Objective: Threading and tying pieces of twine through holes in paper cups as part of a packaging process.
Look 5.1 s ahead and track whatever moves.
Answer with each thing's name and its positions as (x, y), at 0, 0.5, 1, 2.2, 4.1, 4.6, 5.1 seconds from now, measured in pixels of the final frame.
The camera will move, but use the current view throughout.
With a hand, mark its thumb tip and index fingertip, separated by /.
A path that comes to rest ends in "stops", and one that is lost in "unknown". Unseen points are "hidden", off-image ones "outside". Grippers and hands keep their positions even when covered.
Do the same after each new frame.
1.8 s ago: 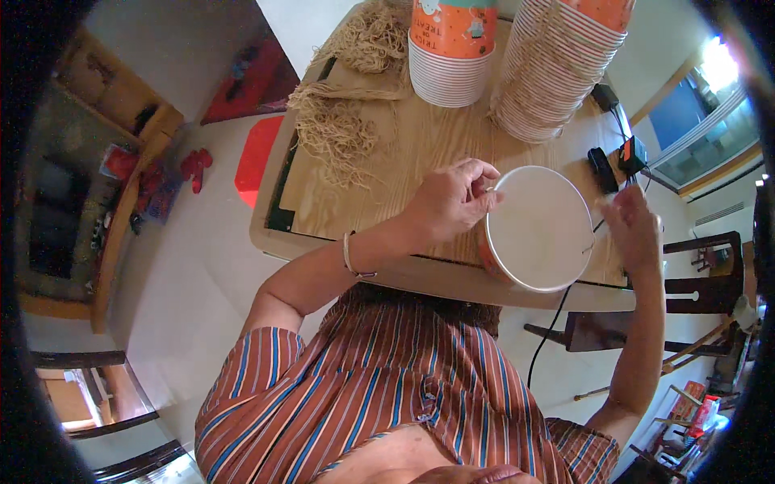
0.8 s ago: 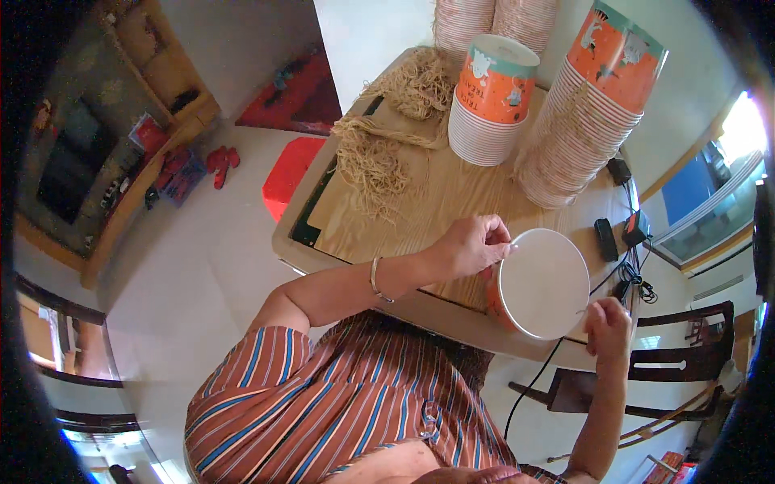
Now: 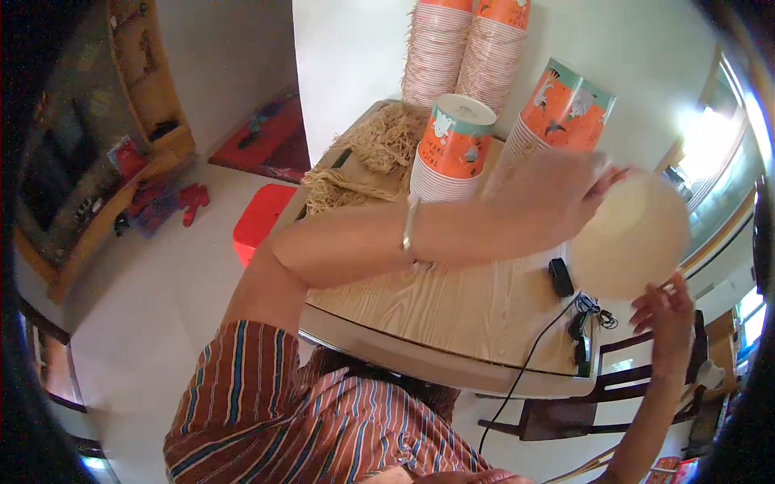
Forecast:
orange printed paper cup: (630, 235) (674, 54) (604, 48) (581, 95) (571, 112) stops
left hand: (600, 197)/(599, 186) (642, 53)/(641, 49) (569, 58)/(569, 51) (537, 127)/(544, 121) (466, 146)/(475, 130) (487, 140)/(463, 91) (474, 137)/(452, 84)
right hand: (655, 283)/(655, 278) (672, 111)/(667, 107) (613, 101)/(612, 94) (601, 133)/(594, 125) (605, 189)/(598, 181) (480, 286)/(469, 281) (451, 272)/(449, 267)

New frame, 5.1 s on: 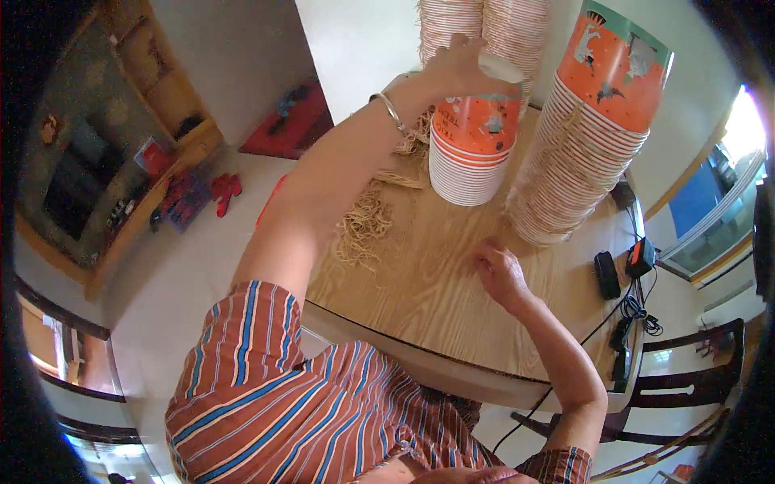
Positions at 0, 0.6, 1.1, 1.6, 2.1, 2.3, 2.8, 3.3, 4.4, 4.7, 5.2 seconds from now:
orange printed paper cup: (480, 109) (475, 40) (430, 209) (485, 329) (523, 291) (516, 292) (489, 310) stops
piece of twine: hidden hidden hidden hidden hidden hidden hidden (404, 336) (517, 284) (493, 244) (481, 326)
left hand: (509, 100)/(482, 44) (522, 1)/outside (349, 145)/(391, 140) (423, 268)/(445, 285) (334, 260)/(337, 257) (351, 270)/(351, 263) (401, 300)/(395, 292) (393, 345)/(391, 337) (431, 271)/(445, 270) (423, 249)/(434, 250) (492, 274)/(492, 261)
right hand: (476, 261)/(474, 256) (474, 261)/(474, 256) (521, 251)/(543, 209) (535, 287)/(536, 269) (563, 251)/(562, 236) (549, 248)/(552, 235) (522, 293)/(520, 285) (406, 352)/(402, 320) (631, 251)/(610, 241) (595, 259)/(578, 254) (499, 286)/(500, 239)

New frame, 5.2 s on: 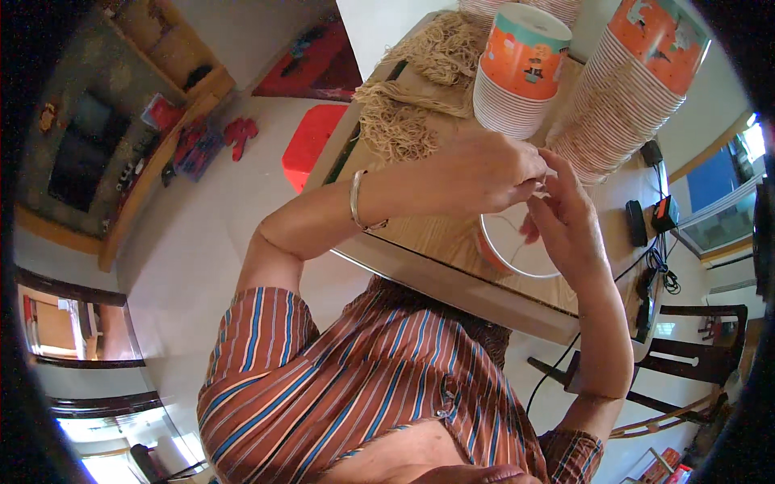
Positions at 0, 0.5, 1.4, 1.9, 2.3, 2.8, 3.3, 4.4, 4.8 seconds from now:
orange printed paper cup: (518, 236) (518, 236) (518, 236) (518, 236) (518, 236) (518, 236) (518, 236) (539, 244) (539, 248)
left hand: (531, 187)/(531, 176) (521, 197)/(521, 192) (514, 194)/(515, 185) (519, 160)/(510, 171) (534, 197)/(519, 203) (514, 203)/(509, 203) (501, 209)/(506, 200) (493, 219)/(502, 195) (493, 200)/(504, 191)
right hand: (537, 200)/(539, 156) (546, 210)/(549, 201) (525, 202)/(528, 192) (538, 205)/(540, 208) (533, 209)/(533, 207) (526, 214)/(530, 211) (519, 215)/(517, 214) (520, 215)/(516, 222) (517, 216)/(513, 223)

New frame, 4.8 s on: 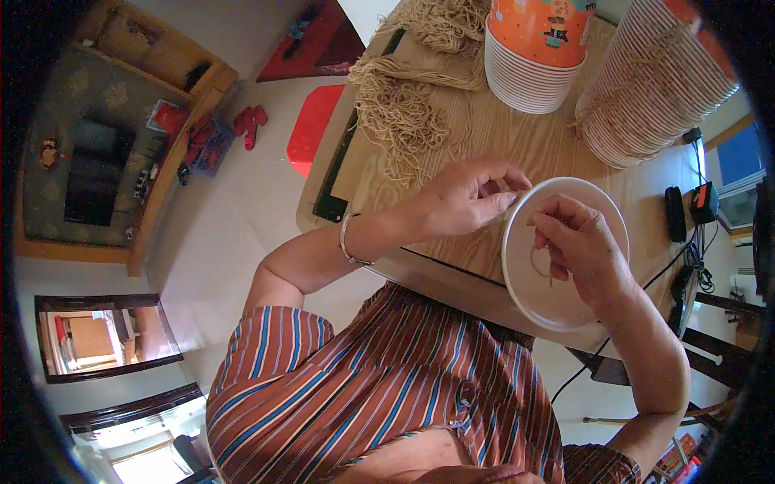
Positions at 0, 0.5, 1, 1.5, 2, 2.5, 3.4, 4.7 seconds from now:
left hand: (511, 196)/(525, 185) (509, 202)/(524, 193) (507, 204)/(521, 195) (505, 204)/(519, 195) (501, 209)/(516, 200) (501, 211)/(508, 203) (498, 216)/(507, 205) (521, 214)/(502, 211)
right hand: (539, 217)/(535, 225) (535, 216)/(530, 223) (533, 214)/(529, 222) (530, 218)/(525, 227) (529, 215)/(523, 223) (524, 211)/(520, 220) (523, 214)/(515, 220) (533, 225)/(523, 228)

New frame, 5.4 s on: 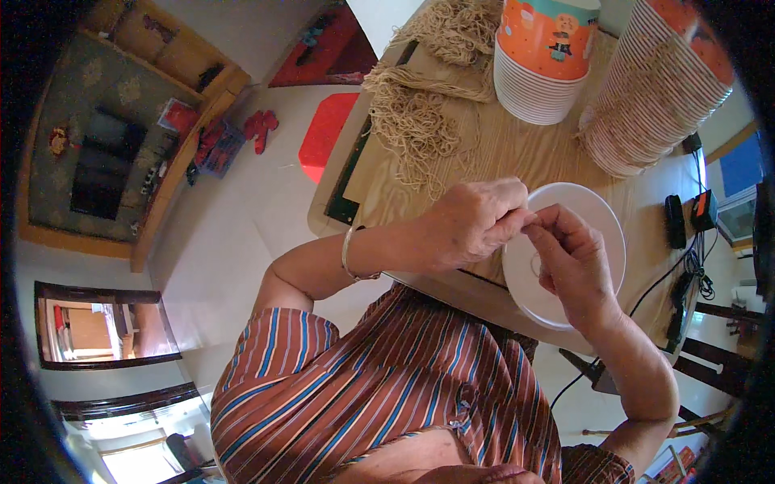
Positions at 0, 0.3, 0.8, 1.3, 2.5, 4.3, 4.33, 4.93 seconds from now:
piece of twine: (534, 254) (536, 254) (536, 253) (531, 243) (531, 241) (553, 195) (553, 195) (559, 188)
left hand: (527, 219)/(512, 216) (526, 222)/(518, 216) (518, 210)/(523, 202) (512, 221)/(517, 206) (509, 219)/(518, 209) (556, 195)/(559, 185) (558, 196)/(561, 186) (565, 196)/(570, 192)
right hand: (531, 229)/(529, 236) (536, 231)/(541, 232) (544, 230)/(543, 240) (542, 226)/(541, 234) (539, 220)/(534, 231) (553, 227)/(541, 188) (555, 228)/(541, 187) (551, 208)/(553, 189)

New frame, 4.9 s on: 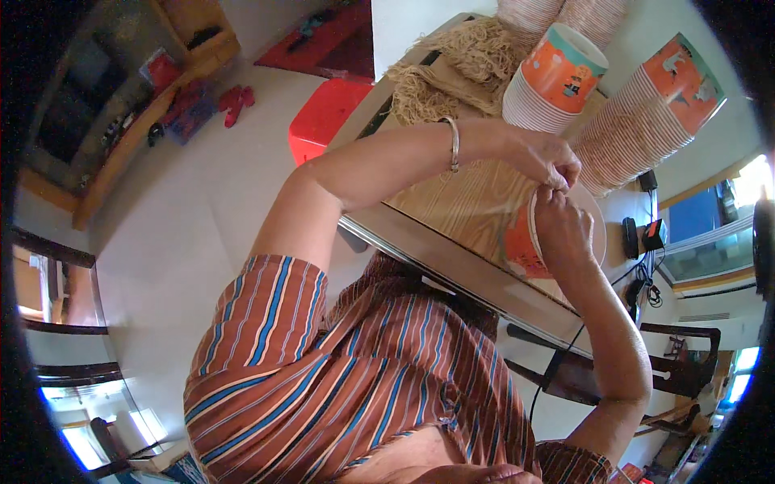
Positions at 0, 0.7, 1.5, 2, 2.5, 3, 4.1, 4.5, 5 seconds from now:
orange printed paper cup: (547, 236) (556, 238) (562, 241) (562, 237) (561, 239) (566, 239) stops
piece of twine: (557, 190) (560, 213) (559, 222) (544, 220) (544, 214) (551, 213) (555, 223) stops
left hand: (565, 195)/(565, 194) (546, 225)/(555, 216) (542, 229)/(544, 223) (535, 223)/(536, 215) (539, 208)/(537, 203) (551, 219)/(548, 209) (548, 215)/(550, 218) (549, 219)/(546, 218) (552, 225)/(549, 217)
right hand: (547, 207)/(551, 191) (557, 198)/(555, 213) (552, 205)/(553, 218) (551, 210)/(547, 221) (547, 217)/(548, 219) (555, 215)/(558, 212) (563, 218)/(561, 219) (558, 224)/(560, 223) (557, 225)/(560, 229)

